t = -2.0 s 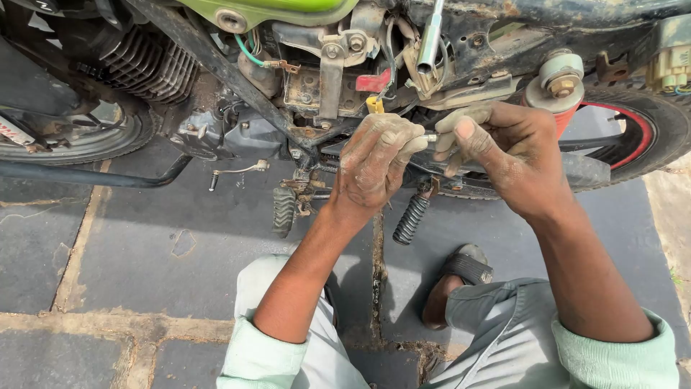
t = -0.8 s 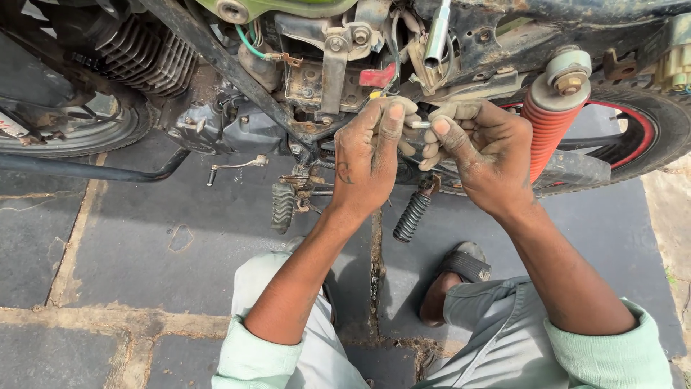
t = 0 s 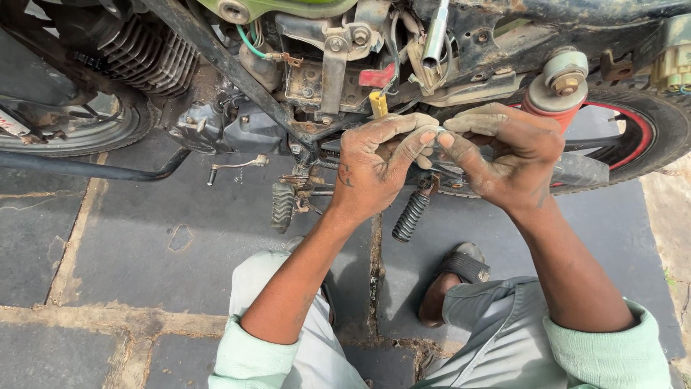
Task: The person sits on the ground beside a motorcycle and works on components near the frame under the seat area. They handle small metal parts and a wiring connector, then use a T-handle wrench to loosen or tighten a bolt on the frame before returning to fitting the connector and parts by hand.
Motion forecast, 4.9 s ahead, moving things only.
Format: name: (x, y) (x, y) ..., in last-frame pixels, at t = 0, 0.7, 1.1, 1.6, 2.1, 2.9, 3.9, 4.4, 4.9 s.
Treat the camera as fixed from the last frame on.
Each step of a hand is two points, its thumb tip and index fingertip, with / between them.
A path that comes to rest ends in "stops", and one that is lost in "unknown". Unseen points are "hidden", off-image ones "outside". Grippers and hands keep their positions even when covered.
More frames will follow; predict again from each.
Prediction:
small glass tube fuse with metal caps: (438, 130) (432, 117) (434, 123) (426, 128) (428, 121) (430, 128) (426, 122) (431, 127) (428, 133)
left hand: (429, 139)/(434, 121) (417, 127)/(419, 111) (417, 135)/(426, 112) (418, 130)/(421, 119) (413, 121)/(417, 102) (417, 125)/(427, 148) (417, 135)/(416, 114) (417, 138)/(419, 117) (412, 136)/(416, 119)
right hand: (443, 136)/(455, 124) (448, 132)/(449, 100) (439, 131)/(436, 120) (433, 135)/(432, 120) (439, 127)/(433, 119) (440, 133)/(427, 126) (434, 130)/(433, 110) (450, 125)/(435, 122) (454, 125)/(437, 126)

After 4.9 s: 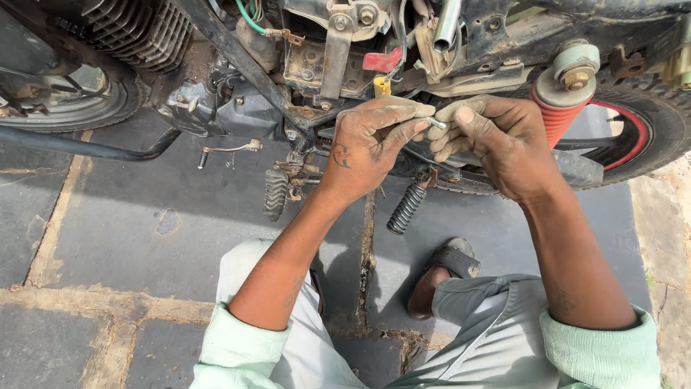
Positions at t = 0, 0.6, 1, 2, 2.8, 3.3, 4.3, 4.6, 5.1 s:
beige plastic fuse holder: (431, 53) (431, 53) (430, 55) (431, 255) (431, 255) (431, 255) (430, 240) (480, 240) (480, 194)
left hand: (420, 125)/(425, 108) (422, 93)/(414, 60) (425, 77)/(422, 54) (424, 118)/(420, 101) (467, 225)/(471, 216) (385, 281)/(389, 286) (426, 242)/(417, 231) (475, 245)/(473, 241) (464, 194)/(471, 181)
right hand: (463, 116)/(446, 117) (444, 117)/(445, 95) (448, 125)/(449, 106) (439, 139)/(447, 124) (504, 255)/(503, 228) (445, 243)/(446, 238) (431, 244)/(423, 234) (486, 250)/(477, 230) (496, 204)/(485, 169)

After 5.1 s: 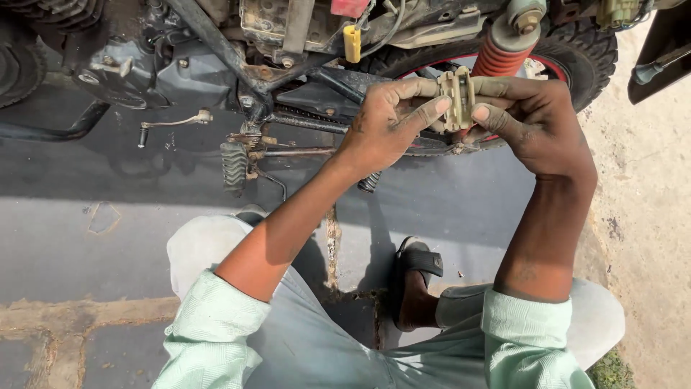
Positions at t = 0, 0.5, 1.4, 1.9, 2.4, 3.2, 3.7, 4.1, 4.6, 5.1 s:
beige plastic fuse holder: (457, 98) (417, 50) (366, 50) (389, 62) (384, 14) hidden hidden hidden hidden hidden
gray wire with metal terminal: (394, 27) (394, 27) (394, 27) outside outside outside hidden hidden hidden hidden
left hand: (446, 106)/(454, 98) (412, 64)/(412, 44) (357, 56)/(372, 40) (380, 54)/(403, 38) outside outside/(411, 20) outside/(414, 6) outside outside outside
right hand: (475, 113)/(466, 84) (432, 67)/(426, 44) (379, 62)/(373, 31) outside outside outside outside outside outside outside

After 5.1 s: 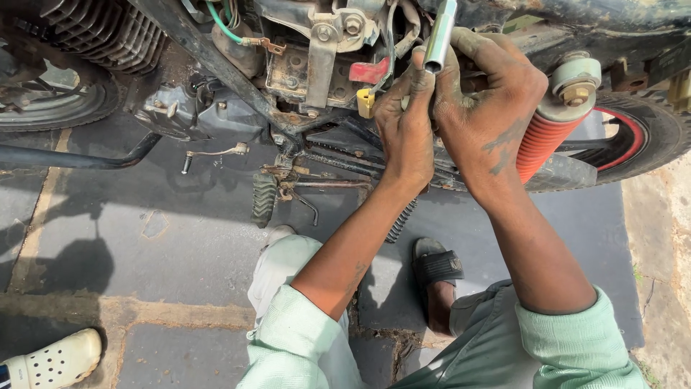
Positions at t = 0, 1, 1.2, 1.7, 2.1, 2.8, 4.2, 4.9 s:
beige plastic fuse holder: hidden hidden hidden hidden (386, 130) (385, 127) (403, 86) (406, 88)
gray wire with metal terminal: hidden hidden hidden (418, 52) (421, 56) (421, 61) (447, 44) (452, 39)
left hand: (423, 71)/(445, 66) (412, 70)/(438, 54) (407, 70)/(443, 54) (409, 74)/(424, 46) (413, 100)/(391, 71) (397, 102)/(385, 85) (428, 53)/(444, 44) (432, 53)/(447, 44)
right hand: (442, 45)/(446, 28) (432, 62)/(430, 46) (429, 56)/(433, 46) (434, 82)/(431, 57) (423, 83)/(438, 49) (438, 92)/(443, 75) (451, 60)/(455, 53) (460, 52)/(449, 52)

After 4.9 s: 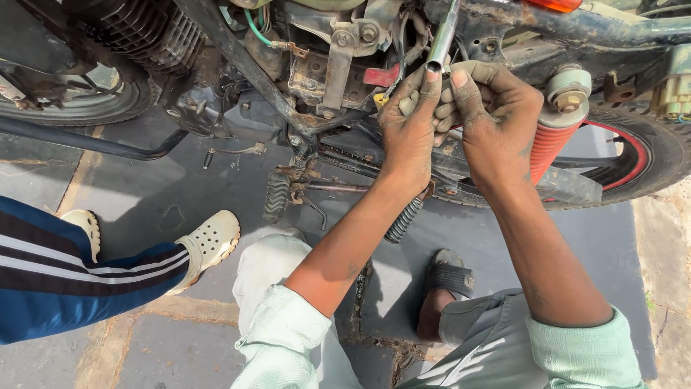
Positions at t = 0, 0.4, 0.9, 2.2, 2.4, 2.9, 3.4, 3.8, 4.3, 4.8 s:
beige plastic fuse holder: (409, 104) (409, 103) (430, 124) (433, 99) (431, 99) (427, 78) (441, 100) (426, 87) (427, 77) (425, 63)
left hand: (433, 73)/(447, 67) (432, 71)/(449, 76) (429, 73)/(462, 59) (433, 85)/(431, 68) (426, 83)/(420, 69) (434, 85)/(428, 70) (438, 96)/(434, 90) (432, 97)/(408, 69) (440, 83)/(428, 67) (440, 74)/(439, 57)
right hand: (457, 73)/(448, 73) (441, 84)/(440, 73) (445, 86)/(445, 72) (441, 78)/(445, 50) (451, 73)/(451, 44) (438, 90)/(443, 65) (447, 85)/(445, 60) (456, 72)/(463, 50) (444, 79)/(453, 63) (455, 90)/(454, 68)

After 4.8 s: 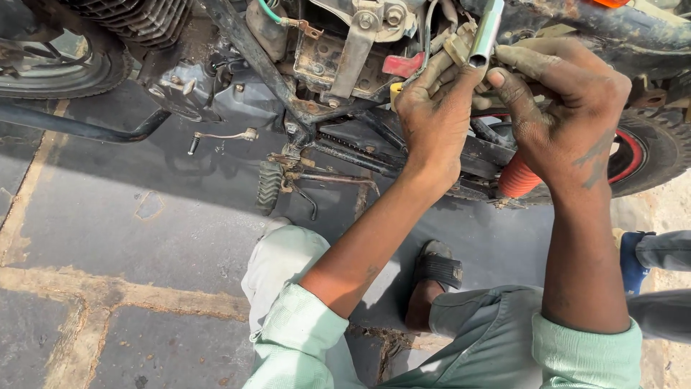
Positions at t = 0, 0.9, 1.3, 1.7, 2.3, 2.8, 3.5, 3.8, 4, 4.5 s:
left hand: (478, 64)/(474, 46) (477, 63)/(478, 60) (480, 62)/(475, 44) (461, 64)/(472, 43) (454, 55)/(471, 43) (454, 51)/(469, 56) (458, 57)/(473, 48) stops
right hand: (504, 82)/(510, 57) (503, 71)/(506, 52) (494, 61)/(501, 42) (503, 84)/(508, 56) (500, 75)/(499, 62) (505, 83)/(505, 74) (489, 73)/(499, 75) (488, 71)/(490, 55) (484, 71)/(484, 58) (466, 70)/(484, 47)

